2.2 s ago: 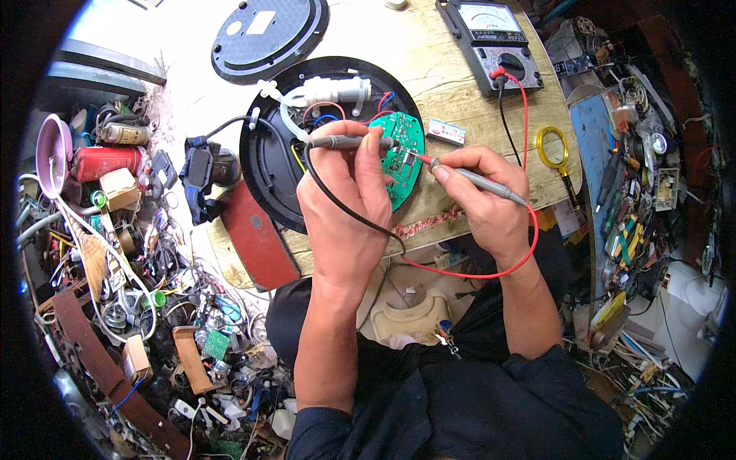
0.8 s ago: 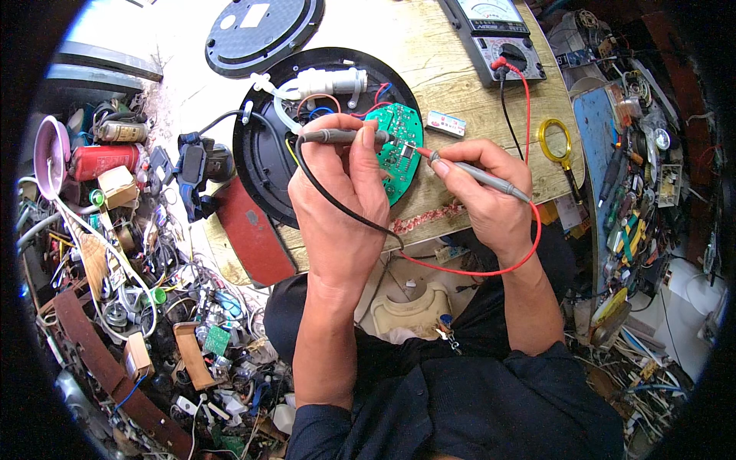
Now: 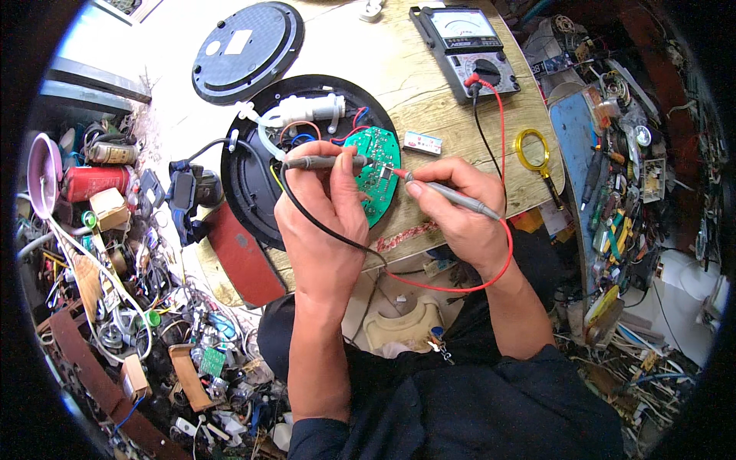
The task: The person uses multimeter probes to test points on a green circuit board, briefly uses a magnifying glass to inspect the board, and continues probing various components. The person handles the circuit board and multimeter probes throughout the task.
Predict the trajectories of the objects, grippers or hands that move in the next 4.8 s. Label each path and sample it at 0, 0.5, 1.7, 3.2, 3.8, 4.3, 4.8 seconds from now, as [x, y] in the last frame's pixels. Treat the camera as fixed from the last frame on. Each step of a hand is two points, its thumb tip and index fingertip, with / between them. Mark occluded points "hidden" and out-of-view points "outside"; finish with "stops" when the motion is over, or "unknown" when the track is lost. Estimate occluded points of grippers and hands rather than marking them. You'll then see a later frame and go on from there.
gray multimeter probe with black lead: [327, 162] [326, 161] [328, 161] [325, 166] [322, 162] [288, 177] [292, 177]
left hand: [343, 156]/[331, 150] [345, 156]/[337, 152] [348, 156]/[339, 154] [344, 159]/[333, 154] [339, 157]/[329, 150] [304, 164]/[302, 161] [310, 164]/[305, 161]

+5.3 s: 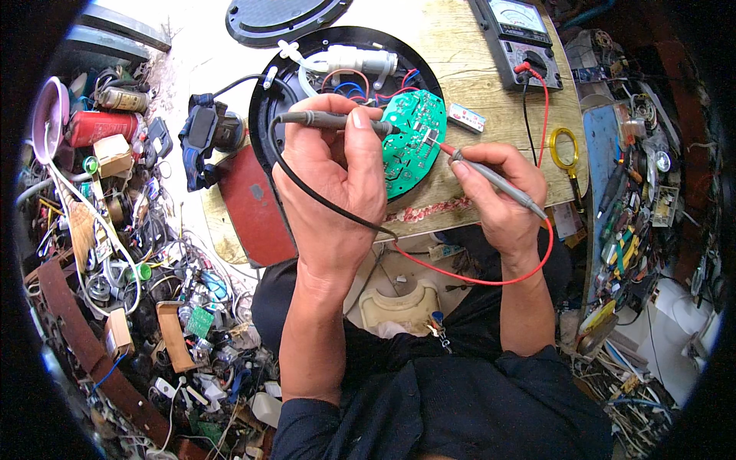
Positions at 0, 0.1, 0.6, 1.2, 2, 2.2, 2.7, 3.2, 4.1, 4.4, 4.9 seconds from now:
gray multimeter probe with black lead: [336, 122] [335, 122] [322, 126] [311, 131] [248, 202] [244, 223] [260, 239] [266, 151] [309, 146] [314, 144] [315, 145]
gray multimeter probe with red lead: [495, 178] [496, 179] [492, 192] [488, 201] [472, 230] [469, 235] [461, 246] [458, 244] [468, 209] stops
left hand: [360, 110]/[350, 110] [356, 111]/[350, 110] [339, 109]/[343, 109] [307, 103]/[327, 113] [195, 206]/[287, 163] [192, 246]/[285, 174] [204, 270]/[278, 188] [264, 132]/[287, 133] [329, 131]/[319, 144] [333, 131]/[323, 144] [336, 132]/[326, 143]
right hand: [457, 165]/[464, 155] [457, 166]/[464, 156] [454, 180]/[460, 171] [448, 193]/[455, 188] [434, 236]/[439, 227] [430, 245]/[431, 232] [430, 263]/[416, 237] [420, 249]/[414, 234] [431, 199]/[439, 185] stops

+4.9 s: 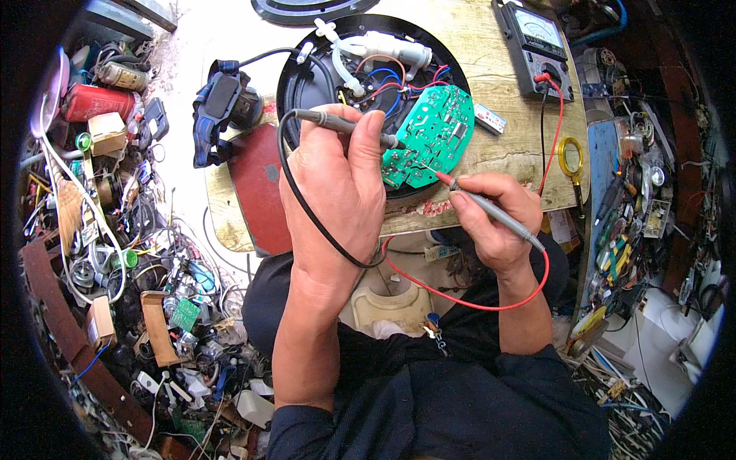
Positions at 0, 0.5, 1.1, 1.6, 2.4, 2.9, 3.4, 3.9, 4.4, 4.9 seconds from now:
right hand: [453, 197]/[459, 182] [453, 194]/[460, 180] [449, 186]/[457, 171] [445, 185]/[451, 170] stops

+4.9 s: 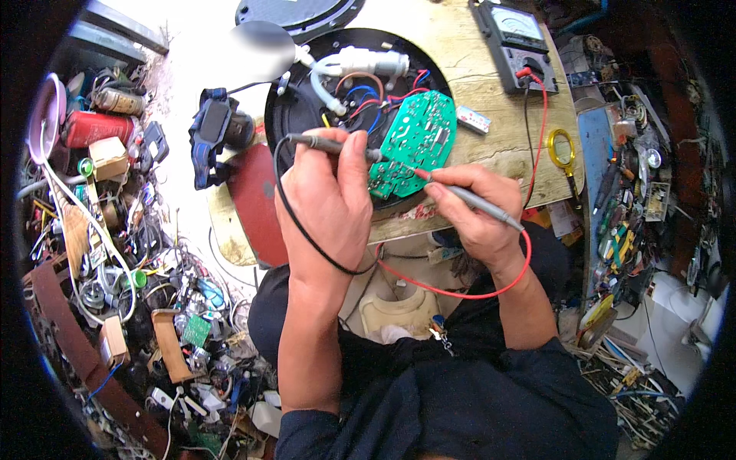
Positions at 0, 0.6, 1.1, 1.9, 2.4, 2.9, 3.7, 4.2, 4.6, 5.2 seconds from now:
gray multimeter probe with black lead: [336, 146] [335, 153] [350, 169] [457, 201] [474, 196] stops
gray multimeter probe with red lead: [470, 198] [465, 201] [471, 217] [500, 216] [312, 151] [317, 150] [325, 153] [337, 150] stops
left hand: [356, 136]/[345, 146] [356, 139]/[346, 150] [387, 150]/[363, 140] [417, 195]/[426, 160] [357, 136]/[353, 123] [360, 141]/[354, 139] [367, 145]/[360, 147] [373, 148]/[367, 145] stops
right hand: [431, 189]/[432, 177] [425, 192]/[427, 180] [433, 198]/[443, 168] [453, 204]/[497, 158] [453, 195]/[458, 177] [452, 191]/[456, 180] stops

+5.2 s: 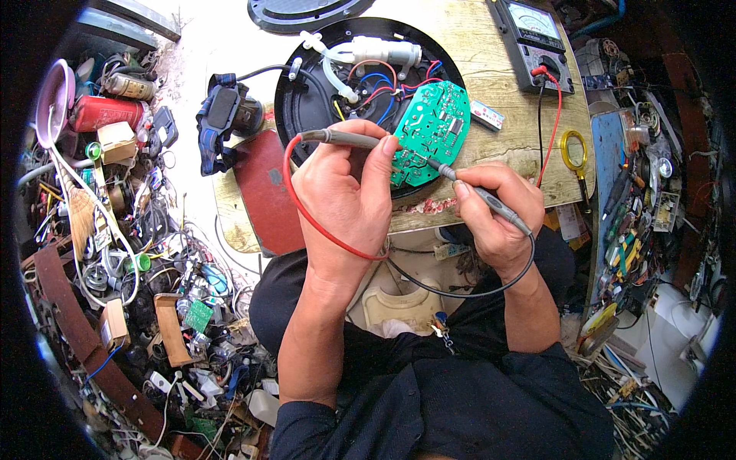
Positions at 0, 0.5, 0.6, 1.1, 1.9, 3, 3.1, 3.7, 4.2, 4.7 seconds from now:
gray multimeter probe with black lead: [481, 193] [478, 195] [479, 193] [477, 195] [475, 192] [501, 178] stops
right hand: [459, 188]/[463, 177] [456, 188]/[461, 179] [457, 187]/[461, 177] [454, 189]/[456, 178] [454, 186]/[459, 178] [478, 170]/[482, 161] stops

